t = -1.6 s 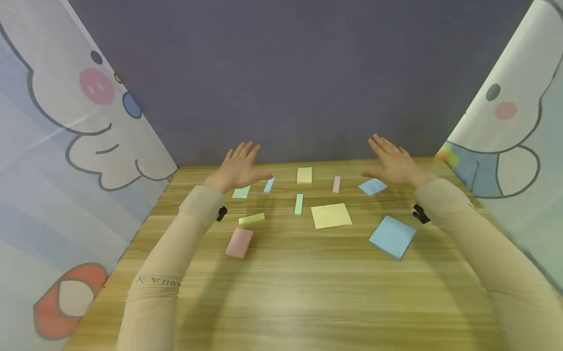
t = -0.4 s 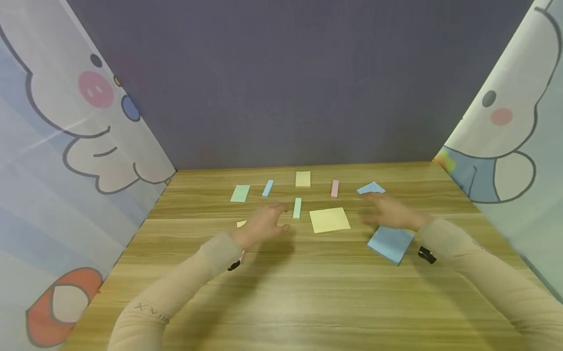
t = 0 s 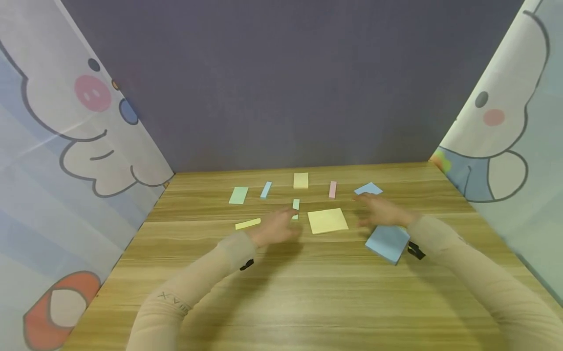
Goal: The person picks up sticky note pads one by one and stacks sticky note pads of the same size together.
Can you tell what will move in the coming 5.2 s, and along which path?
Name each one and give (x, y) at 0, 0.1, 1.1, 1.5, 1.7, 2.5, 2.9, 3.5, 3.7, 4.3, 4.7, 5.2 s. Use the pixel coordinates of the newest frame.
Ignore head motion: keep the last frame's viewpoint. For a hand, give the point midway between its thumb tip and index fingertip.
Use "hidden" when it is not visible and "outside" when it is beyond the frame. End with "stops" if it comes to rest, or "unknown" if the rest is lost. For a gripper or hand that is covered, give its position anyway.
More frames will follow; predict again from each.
left hand: (299, 224) (300, 224) (316, 226) (316, 225) (316, 225) (314, 222) (313, 221) unknown
right hand: (358, 212) (358, 212) (339, 220) (339, 222) (339, 222) (337, 220) (338, 220) (337, 220) (337, 220) (340, 217) (348, 219) (364, 220)

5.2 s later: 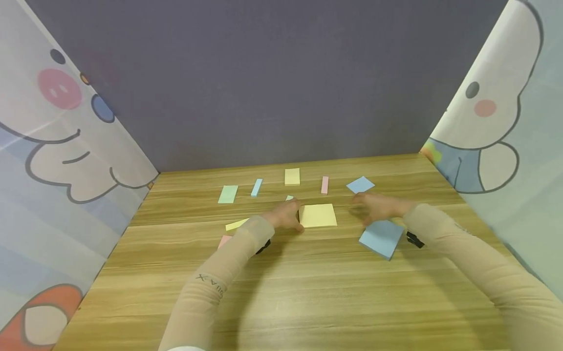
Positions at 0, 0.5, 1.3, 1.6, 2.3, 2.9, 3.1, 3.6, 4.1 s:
right hand: (359, 217) (371, 226) (391, 231) (391, 232) (389, 232) (386, 237) stops

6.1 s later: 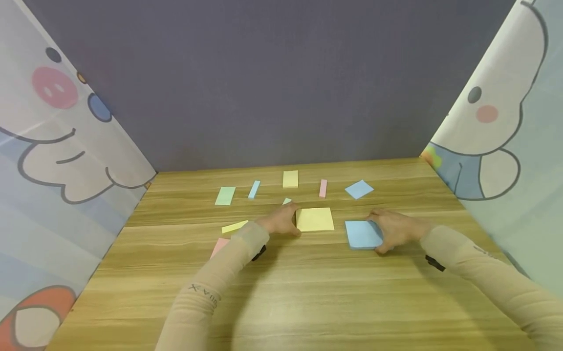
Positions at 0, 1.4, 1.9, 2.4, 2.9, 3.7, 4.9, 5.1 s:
large blue sticky note pad: (365, 234) (364, 222) (367, 216) (365, 208) (363, 204) (357, 203) (347, 205) (345, 207)
right hand: (374, 241) (375, 226) (378, 221) (375, 213) (373, 208) (366, 207) (356, 210) (354, 210)

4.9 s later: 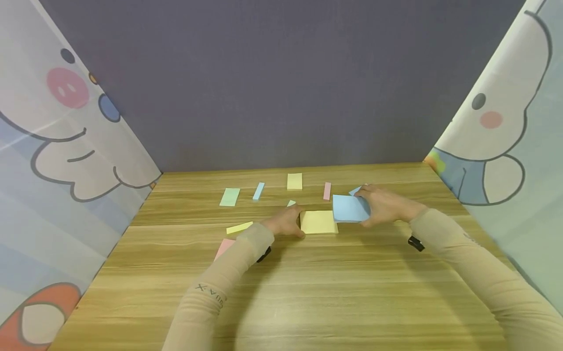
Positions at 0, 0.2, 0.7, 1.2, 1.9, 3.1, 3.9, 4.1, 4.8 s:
large blue sticky note pad: (352, 208) (349, 209) (346, 211) (342, 212) (334, 214) (324, 217) (319, 219) stops
right hand: (361, 212) (359, 213) (355, 214) (350, 216) (342, 218) (330, 221) (326, 222) stops

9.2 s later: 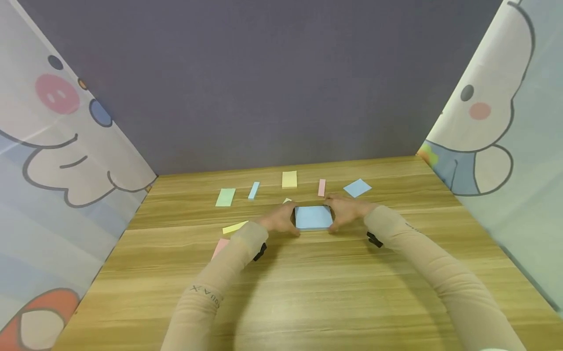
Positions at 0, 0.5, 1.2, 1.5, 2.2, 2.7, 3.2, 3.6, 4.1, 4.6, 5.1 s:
left hand: (300, 221) (299, 221) (299, 221) (298, 220) (271, 216) (275, 223) (278, 222) (277, 220) (275, 213) stops
right hand: (325, 218) (325, 219) (325, 219) (326, 218) (311, 198) (287, 198) (287, 205) unknown

